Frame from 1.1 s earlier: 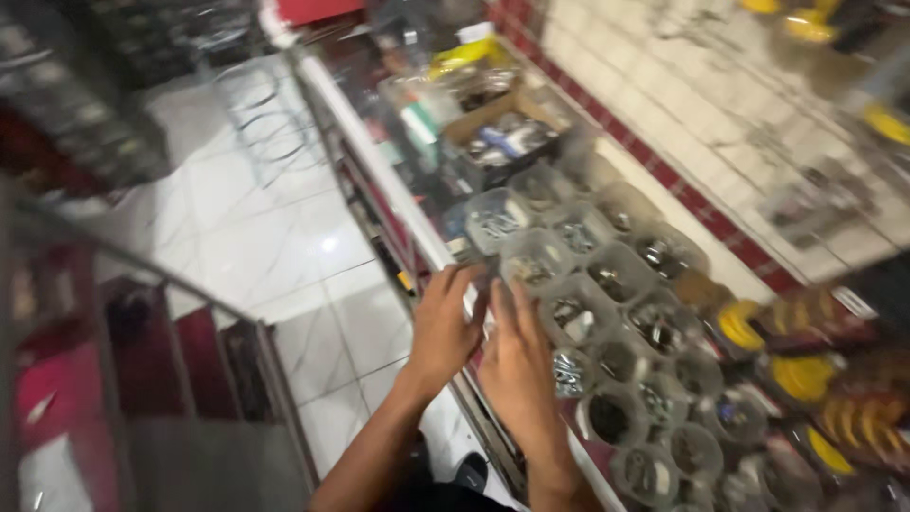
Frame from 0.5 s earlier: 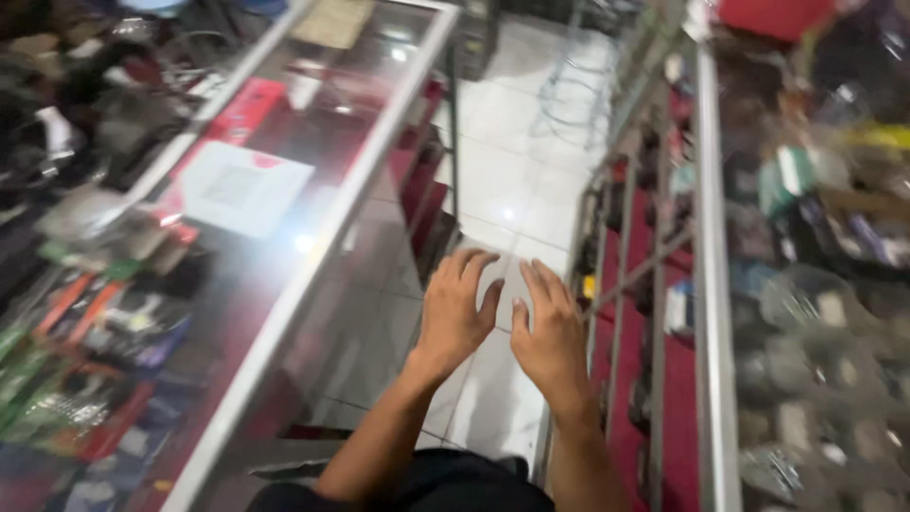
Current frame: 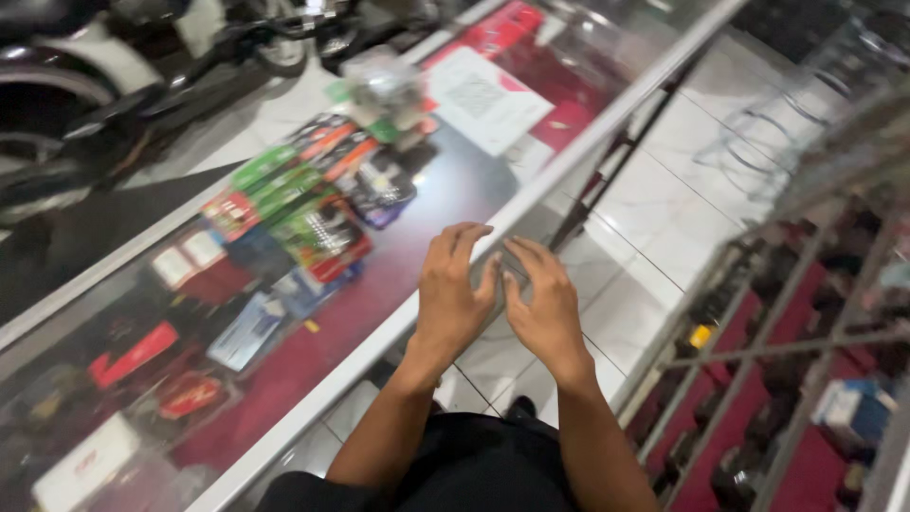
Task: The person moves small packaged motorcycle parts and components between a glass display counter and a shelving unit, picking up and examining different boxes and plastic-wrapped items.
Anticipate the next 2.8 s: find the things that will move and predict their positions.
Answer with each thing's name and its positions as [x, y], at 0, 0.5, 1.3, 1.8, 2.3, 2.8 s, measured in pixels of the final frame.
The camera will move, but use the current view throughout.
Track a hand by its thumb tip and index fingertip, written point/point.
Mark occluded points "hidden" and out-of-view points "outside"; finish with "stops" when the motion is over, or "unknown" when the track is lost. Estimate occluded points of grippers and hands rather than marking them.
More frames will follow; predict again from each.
small red and green parts box: [232, 215] [232, 215] [197, 246] [430, 308] [574, 332] [811, 429]
left hand: [495, 260]/[487, 231] [199, 273]/[169, 253] [201, 266]/[142, 251] [423, 352]/[405, 285] [592, 317]/[595, 311] [905, 443]/[891, 440]
right hand: [509, 274]/[510, 240] [254, 311]/[234, 287] [245, 299]/[222, 271] [442, 308]/[436, 284] [616, 339]/[614, 327] outside

